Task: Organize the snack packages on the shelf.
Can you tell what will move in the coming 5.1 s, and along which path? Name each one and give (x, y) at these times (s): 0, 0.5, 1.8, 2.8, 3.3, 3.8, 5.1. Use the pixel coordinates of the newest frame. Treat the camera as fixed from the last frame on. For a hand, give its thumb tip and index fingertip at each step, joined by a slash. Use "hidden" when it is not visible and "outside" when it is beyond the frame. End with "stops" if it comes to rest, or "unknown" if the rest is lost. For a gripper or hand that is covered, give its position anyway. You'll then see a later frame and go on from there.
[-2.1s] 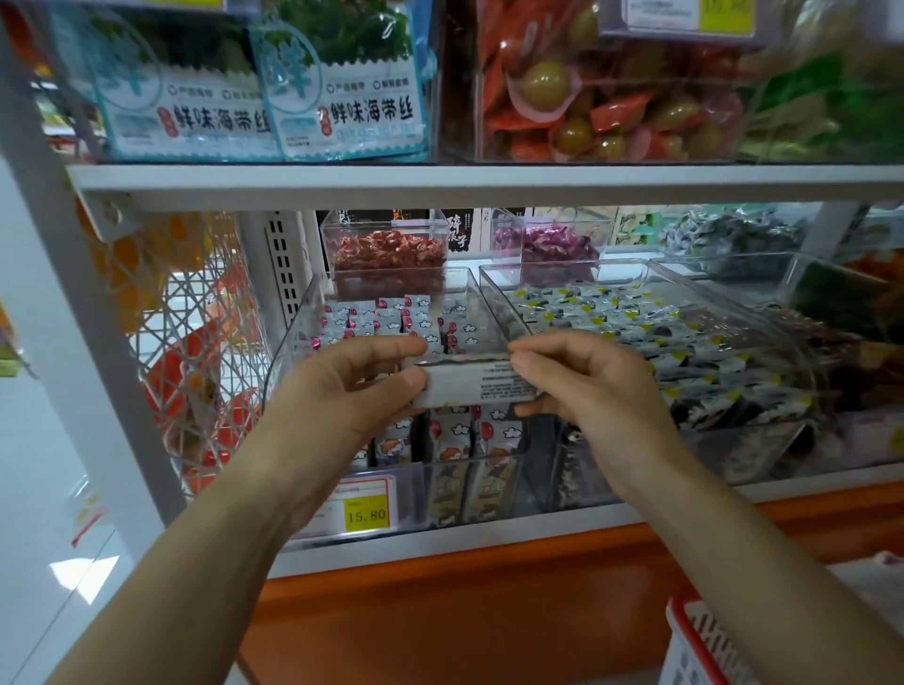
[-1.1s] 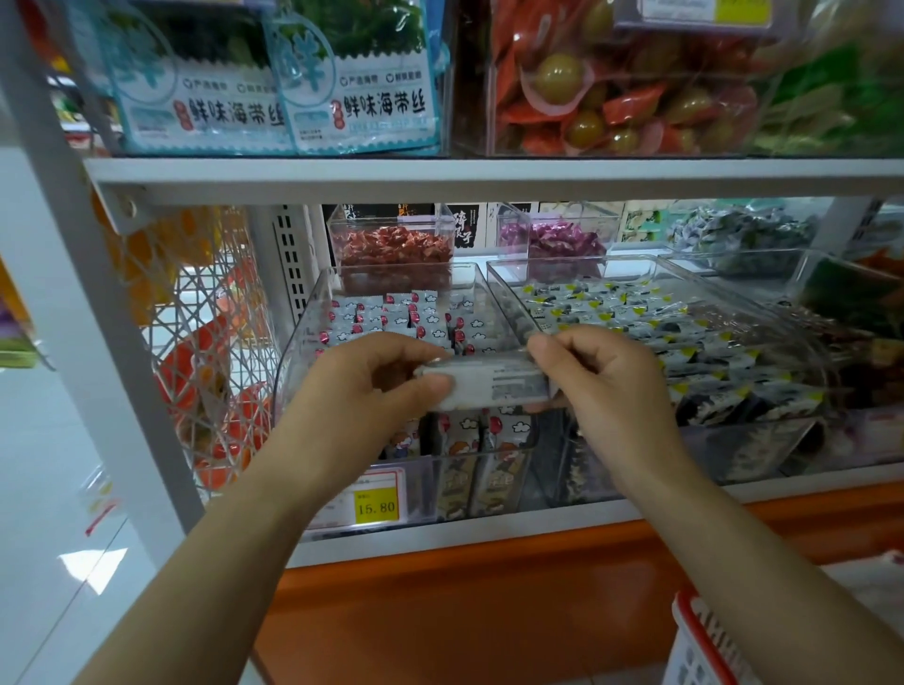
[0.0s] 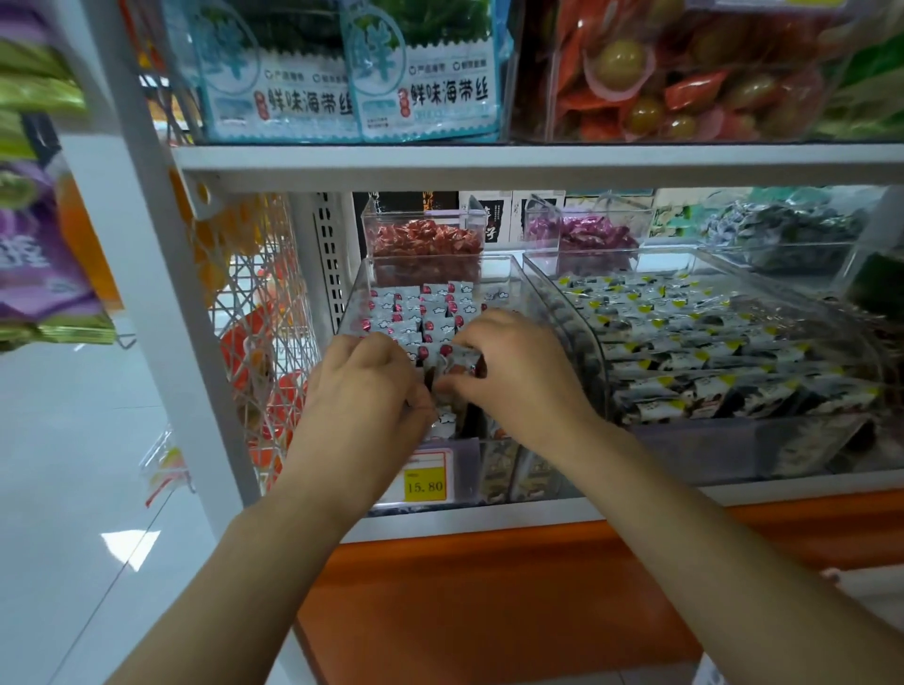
small white and yellow cartoon snack packet: hidden hidden (530, 347) (529, 334) (517, 344) (538, 357) (526, 388)
left hand: (425, 402)/(422, 404) (383, 372)/(411, 348) (465, 329)/(476, 317) (459, 318)/(472, 339) (478, 348)/(487, 305) (493, 356)/(502, 287) (507, 362)/(512, 360)
right hand: (427, 371)/(445, 337) (475, 344)/(437, 347) (595, 327)/(589, 323) (605, 306)/(594, 331) (578, 331)/(581, 339) (565, 330)/(568, 333) (539, 350)/(541, 367)

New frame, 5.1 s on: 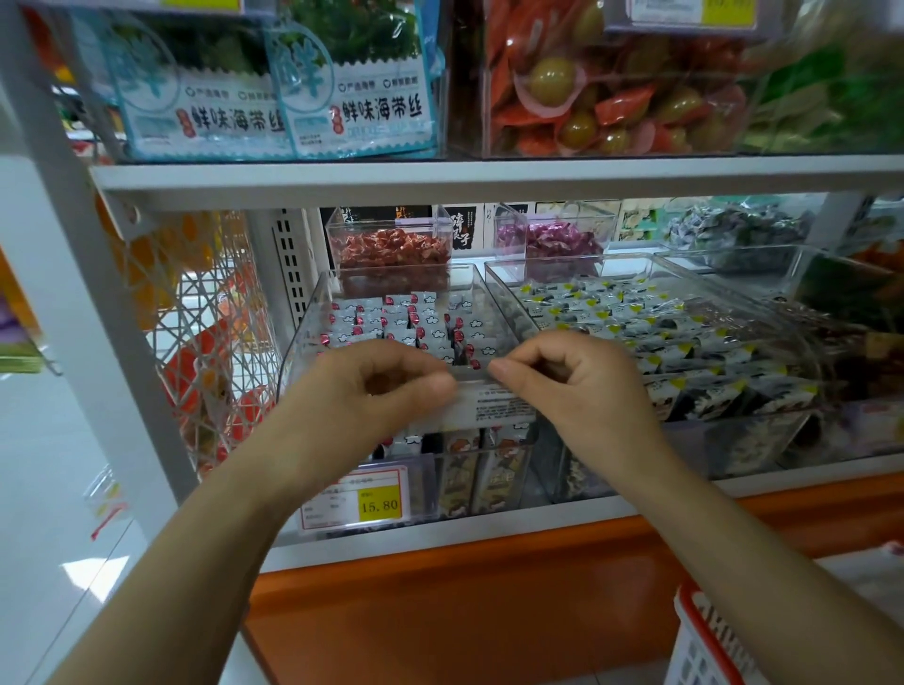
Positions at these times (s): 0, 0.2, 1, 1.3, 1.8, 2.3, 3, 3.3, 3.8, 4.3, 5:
small white and yellow cartoon snack packet: (473, 403) (476, 406) (458, 354) (428, 358) (399, 389) hidden hidden hidden hidden hidden hidden
small white and yellow cartoon snack packet: hidden hidden hidden hidden hidden hidden (402, 369) (417, 325) (466, 351) (458, 347) (466, 351)
left hand: (449, 379)/(457, 376) (447, 388)/(454, 363) (391, 330)/(412, 345) (367, 368)/(368, 339) (354, 380)/(356, 334) (352, 375)/(348, 323) (350, 367)/(354, 321) (354, 357)/(360, 316) (397, 337)/(415, 346) (378, 328)/(393, 369) (409, 344)/(416, 345)
right hand: (487, 363)/(490, 381) (499, 371)/(493, 384) (485, 350)/(485, 309) (414, 347)/(430, 312) (408, 375)/(380, 378) (398, 340)/(389, 336) (389, 358)/(395, 359) (440, 276)/(445, 286) (531, 329)/(521, 334) (530, 328)/(517, 336) (525, 337)/(528, 347)

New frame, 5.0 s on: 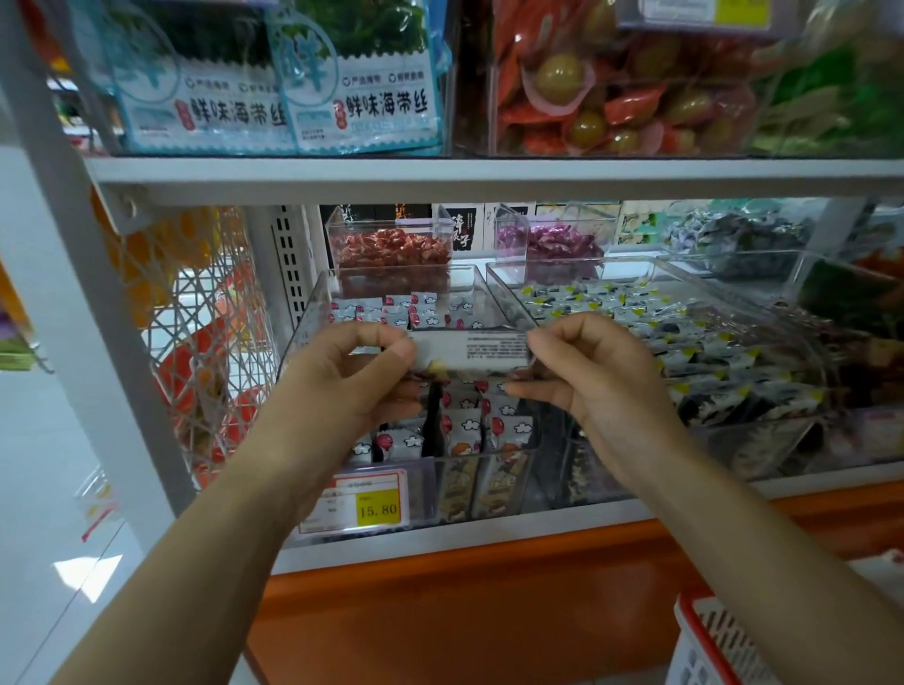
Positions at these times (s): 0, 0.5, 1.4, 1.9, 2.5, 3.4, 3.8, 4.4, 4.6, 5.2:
small white and yellow cartoon snack packet: (469, 353) (481, 375) (465, 403) (490, 374) (508, 333) (396, 373) hidden hidden hidden hidden
small white and yellow cartoon snack packet: hidden hidden hidden hidden hidden hidden (396, 341) (440, 304) (475, 342) (477, 347)
left hand: (411, 345)/(417, 346) (437, 377)/(448, 342) (426, 360)/(422, 397) (445, 363)/(446, 320) (426, 374)/(438, 365) (346, 361)/(353, 347) (346, 362)/(357, 336) (365, 330)/(371, 290) (420, 346)/(412, 308) (393, 325)/(418, 360)
right hand: (529, 339)/(532, 350) (517, 342)/(520, 361) (494, 366)/(495, 375) (529, 338)/(518, 361) (537, 321)/(551, 298) (406, 353)/(380, 355) (398, 323)/(388, 327) (485, 265)/(484, 276) (541, 312)/(532, 318) (544, 326)/(546, 351)

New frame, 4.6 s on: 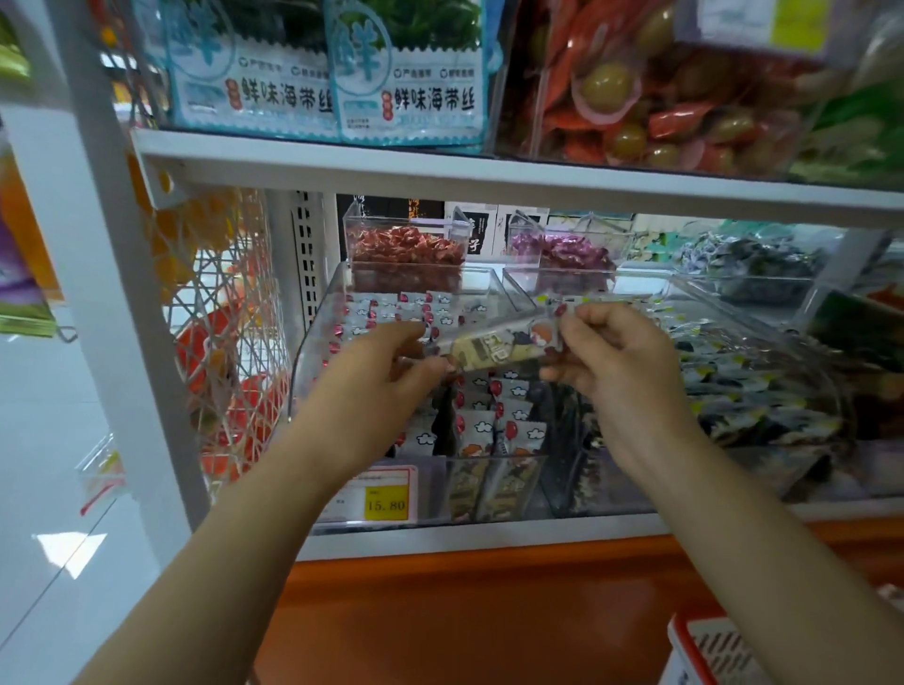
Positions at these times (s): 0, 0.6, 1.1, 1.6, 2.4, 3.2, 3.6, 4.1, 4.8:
small white and yellow cartoon snack packet: (494, 345) (497, 350) (497, 348) (496, 357) (510, 398) (503, 398) (496, 361) (518, 316) (437, 317)
left hand: (440, 344)/(432, 306) (415, 321)/(436, 358) (413, 319)/(416, 362) (453, 349)/(465, 327) (484, 370)/(483, 351) (484, 389)/(487, 366) (460, 338)/(472, 339) (412, 341)/(412, 314) (429, 379)/(430, 388)
right hand: (562, 320)/(554, 325) (565, 333)/(567, 358) (570, 334)/(567, 350) (543, 348)/(542, 340) (528, 360)/(531, 383) (528, 364)/(522, 387) (539, 347)/(518, 347) (546, 317)/(558, 290) (434, 297)/(453, 281)

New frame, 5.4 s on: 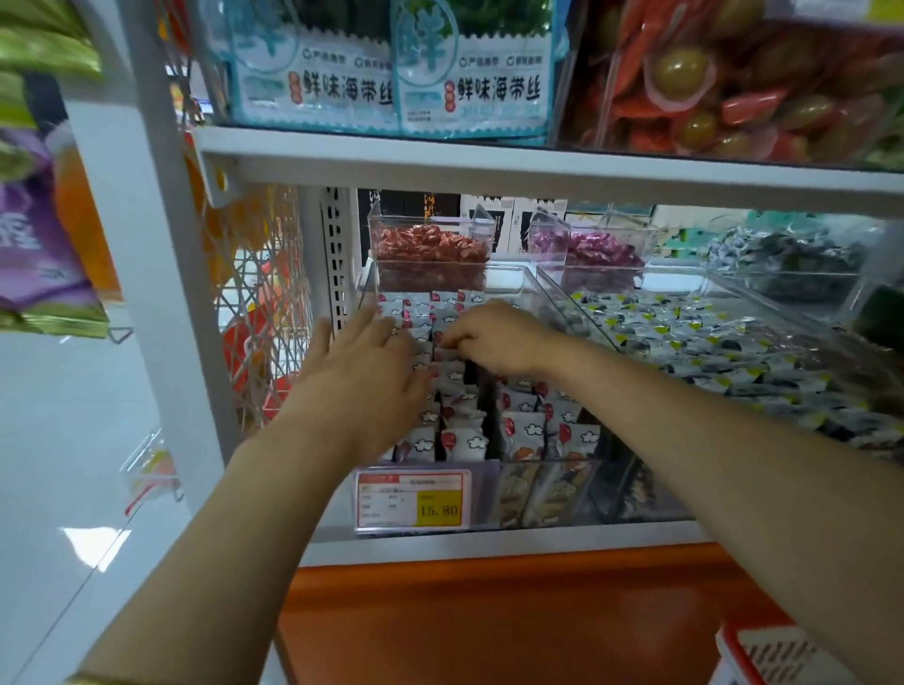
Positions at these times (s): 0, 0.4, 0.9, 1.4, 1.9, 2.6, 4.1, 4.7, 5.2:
small white and yellow cartoon snack packet: hidden (448, 337) (447, 341) (523, 303) (544, 345) (574, 346) (551, 353) (565, 368) (569, 397)
left hand: (428, 357)/(417, 317) (437, 362)/(425, 329) (445, 362)/(428, 336) (436, 324)/(433, 289) (469, 327)/(488, 344) (506, 320)/(516, 333) (505, 350)/(518, 333) (532, 372)/(531, 311) (533, 360)/(543, 371)
right hand: (459, 341)/(439, 347) (445, 331)/(451, 331) (436, 325)/(444, 328) (570, 261)/(572, 272) (615, 336)/(609, 346) (632, 327)/(619, 338) (615, 345)/(617, 304) (606, 344)/(602, 337) (600, 347)/(601, 372)

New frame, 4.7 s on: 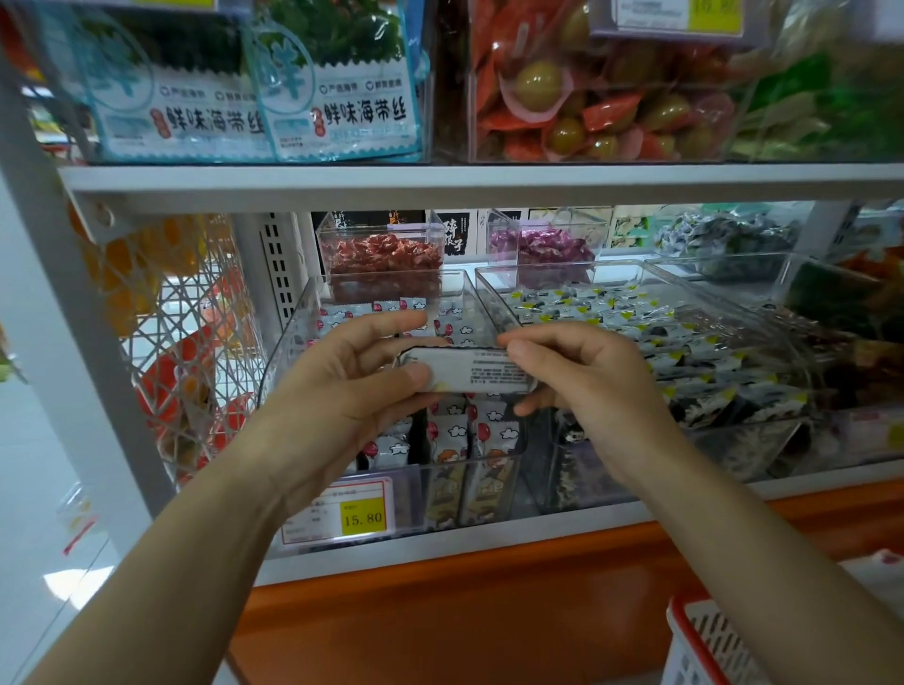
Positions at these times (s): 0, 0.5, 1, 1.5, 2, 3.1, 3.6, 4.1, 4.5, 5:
small white and yellow cartoon snack packet: (465, 370) (472, 398) (468, 399) (450, 355) (484, 308) hidden hidden hidden hidden hidden
small white and yellow cartoon snack packet: hidden hidden hidden hidden hidden (396, 319) (388, 301) (476, 357) (474, 360) (483, 355)
left hand: (427, 378)/(434, 317) (436, 365)/(446, 375) (438, 396)/(445, 371) (399, 333)/(417, 328) (409, 355)/(392, 366) (394, 376)/(375, 375) (367, 358)/(371, 366) (405, 351)/(400, 319) (396, 342)/(411, 371) (404, 341)/(418, 345)
right hand: (505, 344)/(495, 337) (501, 346)/(498, 371) (499, 357)/(493, 376) (475, 365)/(474, 321) (505, 290)/(522, 279) (398, 297)/(381, 303) (396, 262)/(397, 272) (537, 323)/(532, 330) (538, 339)/(531, 358) (547, 335)/(539, 345)

